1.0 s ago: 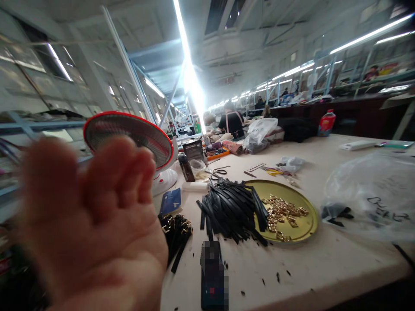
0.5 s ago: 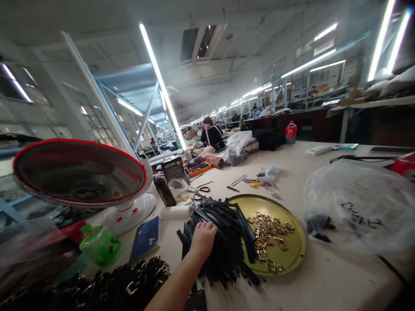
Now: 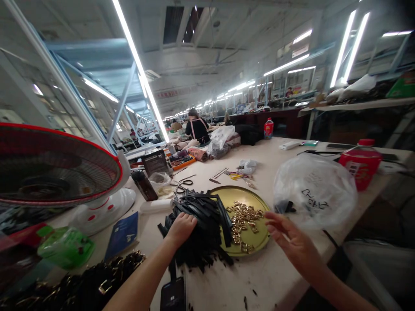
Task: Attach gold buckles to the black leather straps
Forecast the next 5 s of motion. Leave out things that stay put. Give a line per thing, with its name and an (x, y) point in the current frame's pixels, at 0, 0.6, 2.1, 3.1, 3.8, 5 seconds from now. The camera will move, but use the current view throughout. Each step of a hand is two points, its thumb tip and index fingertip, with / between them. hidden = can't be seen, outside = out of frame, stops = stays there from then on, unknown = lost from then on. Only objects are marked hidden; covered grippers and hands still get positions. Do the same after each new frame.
black leather strap: hidden outside outside outside outside (229, 293)
small black keeper loop: hidden hidden hidden (244, 287) outside hidden
left hand: (192, 222)/(194, 225) outside/(258, 309) (255, 305)/(260, 306) outside outside (231, 295)/(236, 306)
right hand: (271, 231)/(268, 222) (259, 280)/(254, 287) (295, 213)/(292, 212) (243, 286)/(246, 289) outside (237, 237)/(238, 236)

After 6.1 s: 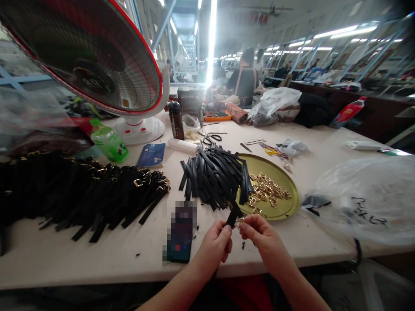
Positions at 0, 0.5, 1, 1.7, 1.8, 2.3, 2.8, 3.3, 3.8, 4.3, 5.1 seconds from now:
black leather strap: (231, 220) (228, 231) (237, 244) (242, 243) (241, 243) (247, 249) (250, 254) (246, 249) (249, 245) (252, 243) (247, 234)
gold buckle: (239, 222) (237, 235) (245, 231) (240, 251) (239, 251) (239, 251) (240, 255) hidden hidden hidden hidden
small black keeper loop: hidden hidden hidden hidden hidden hidden hidden hidden hidden (323, 210) (262, 231)
left hand: (233, 226)/(234, 231) (236, 236)/(232, 239) (232, 250)/(233, 259) (244, 249)/(241, 257) (242, 248)/(240, 255) (239, 257)/(239, 260) (242, 265)/(242, 271) (243, 254)/(235, 264) unknown
right hand: (241, 225)/(243, 225) (237, 239)/(238, 235) (247, 233)/(245, 228) (244, 237)/(242, 246) (243, 235)/(242, 246) (243, 253)/(244, 252) (247, 265)/(245, 256) (243, 252)/(242, 252) (323, 212)/(315, 209) (328, 213)/(317, 206) (264, 234)/(262, 231)

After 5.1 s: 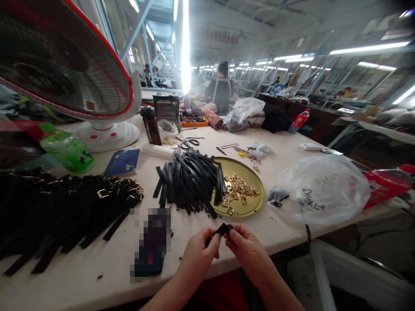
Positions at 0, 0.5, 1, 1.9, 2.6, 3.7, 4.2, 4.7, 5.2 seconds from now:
black leather strap: (217, 234) (219, 247) (218, 250) (214, 266) (215, 272) (217, 272) (220, 272) (220, 280) (214, 281)
gold buckle: hidden hidden (217, 252) (228, 252) (232, 266) hidden hidden hidden hidden
small black keeper loop: (229, 229) (227, 241) hidden hidden hidden hidden hidden hidden hidden
left hand: (221, 234)/(222, 242) (224, 248)/(223, 258) unknown
right hand: (230, 232)/(230, 230) (230, 243)/(232, 241) (227, 254)/(224, 251) (224, 255)/(228, 259) (224, 271)/(223, 270) (225, 272)/(227, 274) (226, 269)/(229, 271) (230, 278)/(232, 274) (224, 275)/(227, 275)

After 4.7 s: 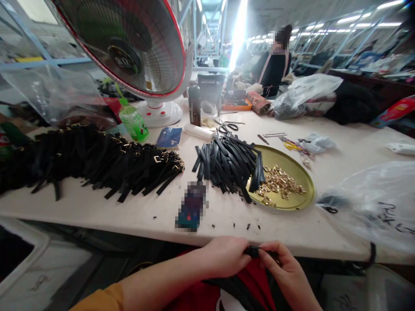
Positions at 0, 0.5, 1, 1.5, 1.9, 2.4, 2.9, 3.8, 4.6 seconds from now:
black leather strap: (250, 251) (244, 249) (248, 240) (251, 215) (251, 208) (246, 207) stops
black leather strap: hidden hidden hidden hidden (257, 191) (258, 248) (273, 222) (254, 228) (238, 229)
gold buckle: hidden hidden (263, 240) (272, 226) (279, 216) (275, 218) stops
small black keeper loop: hidden hidden hidden hidden hidden hidden hidden (327, 201) (262, 213)
left hand: (250, 256)/(247, 257) (250, 258)/(243, 257) (248, 241)/(242, 245) (252, 201)/(250, 200) (247, 187)/(253, 187) (245, 249)/(252, 239) (247, 211)/(246, 210) (259, 231)/(260, 234) (247, 224)/(250, 229)
right hand: (260, 253)/(261, 251) (256, 248)/(257, 250) (260, 240)/(257, 237) (269, 215)/(268, 213) (280, 214)/(280, 209) (292, 222)/(285, 216) (302, 228)/(302, 231) (327, 205)/(327, 208) (266, 215)/(264, 209)

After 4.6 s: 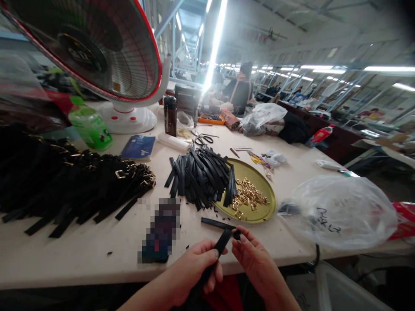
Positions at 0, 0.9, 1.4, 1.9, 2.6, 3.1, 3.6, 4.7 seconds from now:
black leather strap: (214, 257) (221, 247) (220, 265) (217, 274) (221, 243) (213, 233) (213, 246) (224, 248)
gold buckle: hidden hidden hidden hidden (237, 213) (228, 232) (222, 259) (221, 252)
small black keeper loop: (237, 234) (232, 241) (230, 262) (229, 265) hidden hidden hidden hidden
left hand: (223, 251)/(226, 255) (220, 250)/(224, 263) (216, 267)/(216, 284) (215, 281)/(219, 288) (217, 249)/(218, 257) (218, 243)/(217, 244) (222, 258)/(220, 256) (225, 253)/(219, 261)
right hand: (241, 236)/(239, 229) (235, 240)/(230, 238) (232, 261)/(227, 259) (230, 262)/(228, 258) (240, 214)/(240, 212) (229, 232)/(230, 228) (223, 257)/(221, 245) (226, 250)/(223, 253)

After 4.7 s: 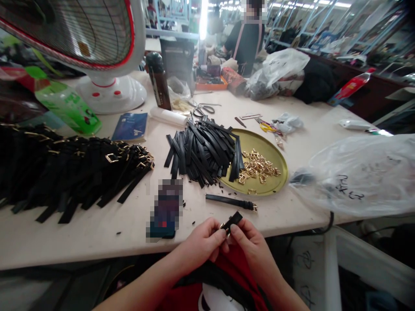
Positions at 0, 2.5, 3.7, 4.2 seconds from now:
black leather strap: (229, 225) (238, 232) (228, 228) (231, 230)
small black keeper loop: hidden (305, 190) (236, 225) hidden
left hand: (230, 230)/(225, 237) (242, 238)/(233, 246) (232, 232)/(232, 232) (226, 235)/(225, 226)
right hand: (231, 227)/(228, 229) (316, 187)/(311, 184) (238, 227)/(236, 223) (230, 231)/(233, 228)

